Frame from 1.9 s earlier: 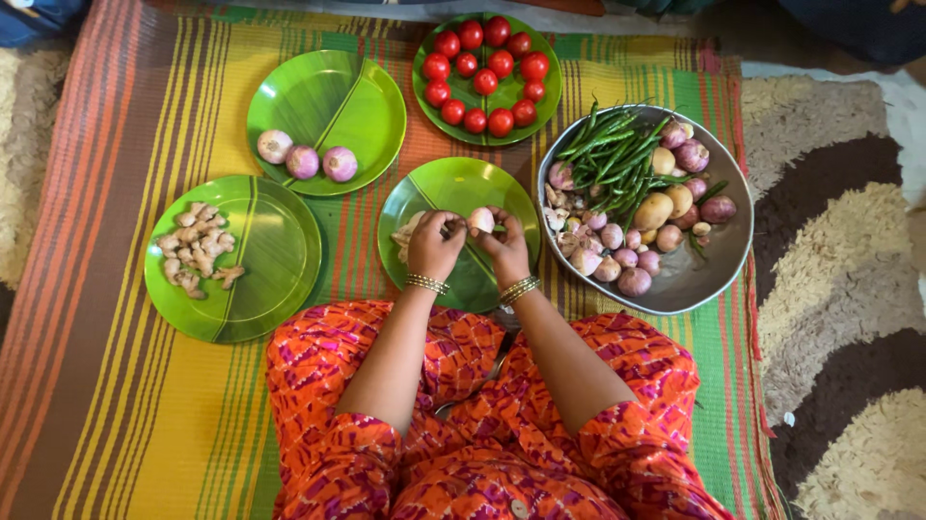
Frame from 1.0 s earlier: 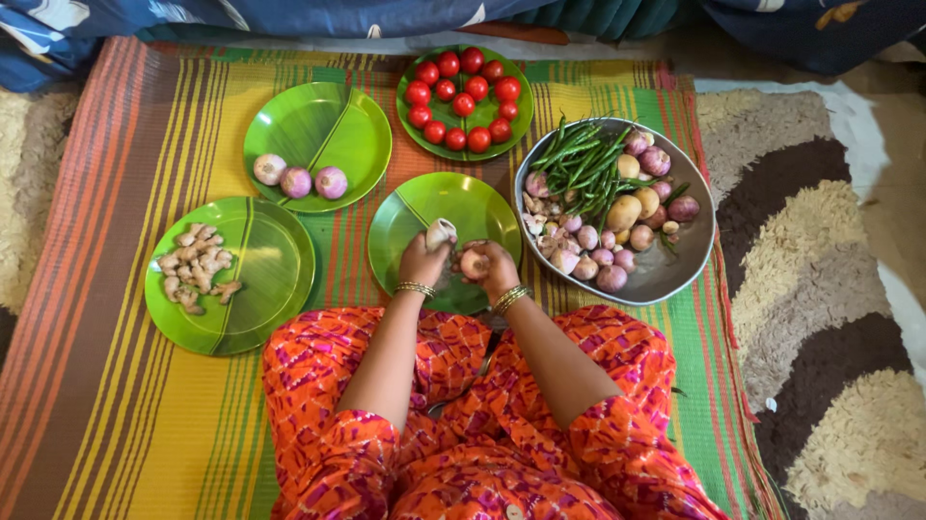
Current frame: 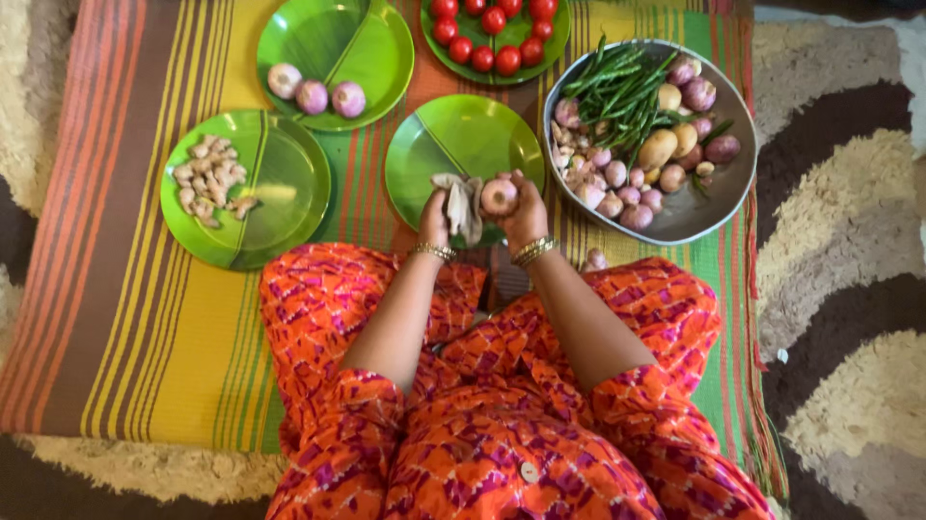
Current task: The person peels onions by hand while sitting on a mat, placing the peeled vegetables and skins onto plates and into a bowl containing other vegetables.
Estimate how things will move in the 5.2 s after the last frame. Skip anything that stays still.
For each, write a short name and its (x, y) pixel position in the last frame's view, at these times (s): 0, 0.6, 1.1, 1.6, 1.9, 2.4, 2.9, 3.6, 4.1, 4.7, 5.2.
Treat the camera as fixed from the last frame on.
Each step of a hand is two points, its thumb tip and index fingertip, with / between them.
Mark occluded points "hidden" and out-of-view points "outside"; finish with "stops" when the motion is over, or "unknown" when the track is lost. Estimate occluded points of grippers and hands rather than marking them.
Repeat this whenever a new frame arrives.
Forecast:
small pinkish onion: (499, 196) (464, 174) (459, 185) (455, 192) (453, 189) (452, 185) (459, 170) (450, 161) (454, 159) (470, 167) (459, 153)
small grey-white cloth: (460, 205) (447, 188) (442, 184) (428, 170) (423, 165) (426, 167) (431, 161) (437, 152) (442, 146) (451, 156) (448, 147)
left hand: (447, 181)/(464, 178) (430, 163)/(452, 159) (424, 167)/(445, 162) (435, 163)/(438, 167) (431, 156)/(435, 161) (433, 160)/(442, 178) (440, 159)/(449, 170) (445, 158)/(452, 154) (442, 159)/(444, 143) (453, 165)/(453, 156) (449, 159)/(451, 150)
right hand: (521, 176)/(504, 174) (469, 177)/(470, 151) (457, 196)/(472, 161) (449, 208)/(456, 171) (446, 204)/(451, 165) (454, 203)/(456, 164) (462, 185)/(468, 163) (458, 177)/(465, 147) (458, 171)/(465, 141) (460, 173)/(472, 144) (465, 166)/(473, 135)

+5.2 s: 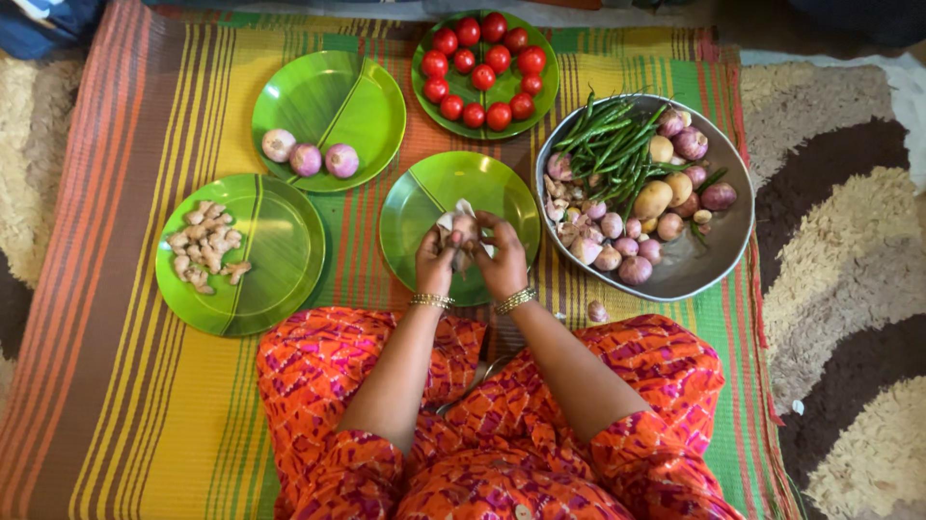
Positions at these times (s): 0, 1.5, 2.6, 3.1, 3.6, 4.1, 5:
left hand: (455, 233)/(456, 222) (449, 231)/(446, 225) (450, 222)/(458, 212) (459, 230)/(455, 217) (480, 242)/(464, 217) (474, 234)/(458, 207) (458, 237)/(454, 221)
right hand: (470, 242)/(478, 214) (469, 249)/(479, 220) (473, 236)/(477, 208) (464, 257)/(483, 228) (475, 251)/(485, 217) (488, 236)/(483, 209) (487, 243)/(484, 228)

